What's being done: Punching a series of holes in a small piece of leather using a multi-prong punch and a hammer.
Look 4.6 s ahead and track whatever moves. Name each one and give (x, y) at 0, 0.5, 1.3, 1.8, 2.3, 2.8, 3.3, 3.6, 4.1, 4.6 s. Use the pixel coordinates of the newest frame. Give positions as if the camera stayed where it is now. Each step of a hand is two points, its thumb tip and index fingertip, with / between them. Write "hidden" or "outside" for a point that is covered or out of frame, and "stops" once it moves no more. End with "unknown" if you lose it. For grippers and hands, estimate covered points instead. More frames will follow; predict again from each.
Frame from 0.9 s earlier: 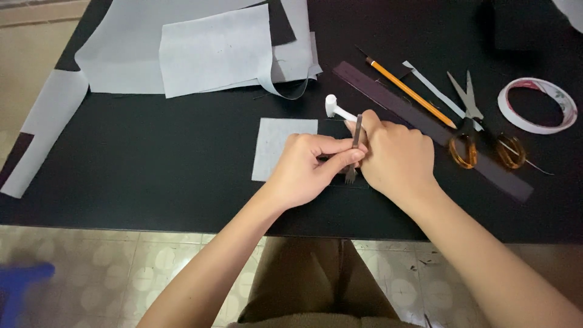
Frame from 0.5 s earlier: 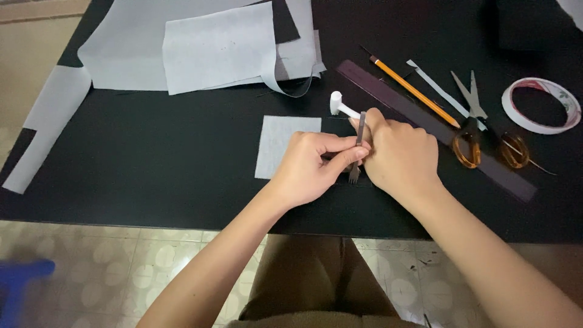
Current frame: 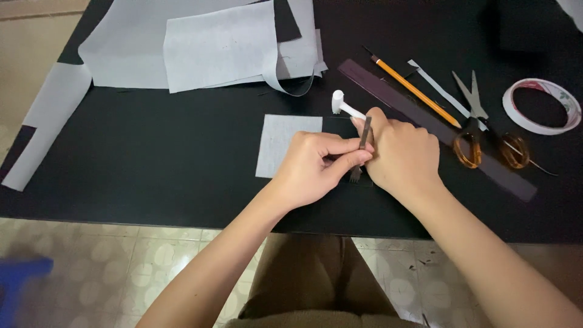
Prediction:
metal multi-prong punch: (362, 149) (362, 151) (356, 153) (367, 159) (365, 159) (361, 159) (362, 163) (360, 163) (341, 143) (351, 152)
small white hammer: (351, 110) (351, 110) (350, 115) (362, 107) (406, 124) (399, 119) (373, 99) (350, 109) (344, 112) (344, 111)
left hand: (366, 154)/(372, 138) (366, 157)/(374, 142) (359, 160)/(366, 145) (366, 171)/(374, 159) (368, 175)/(371, 169) (364, 174)/(359, 178) (364, 174)/(373, 164) (361, 171)/(369, 161) (346, 148)/(350, 137) (352, 157)/(359, 144)
right hand: (361, 144)/(372, 137) (354, 137)/(375, 138) (356, 131)/(363, 130) (366, 123)/(368, 116) (438, 140)/(411, 127) (435, 135)/(411, 117) (380, 116)/(381, 103) (353, 125)/(360, 120) (347, 125)/(361, 128) (355, 126)/(364, 132)

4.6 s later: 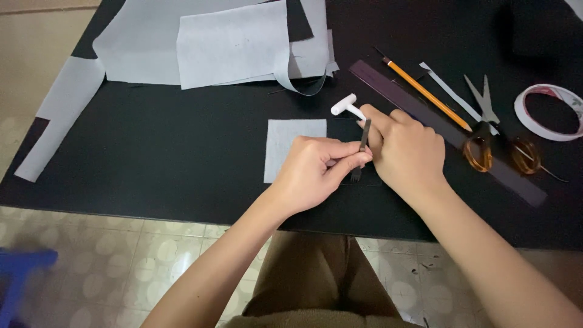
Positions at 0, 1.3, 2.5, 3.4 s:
left hand: (362, 156)/(370, 143) (362, 154)/(368, 146) (360, 154)/(368, 145) (372, 163)/(366, 170)
right hand: (366, 125)/(374, 132) (364, 133)/(369, 130) (368, 128)/(377, 132) (371, 127)/(367, 117)

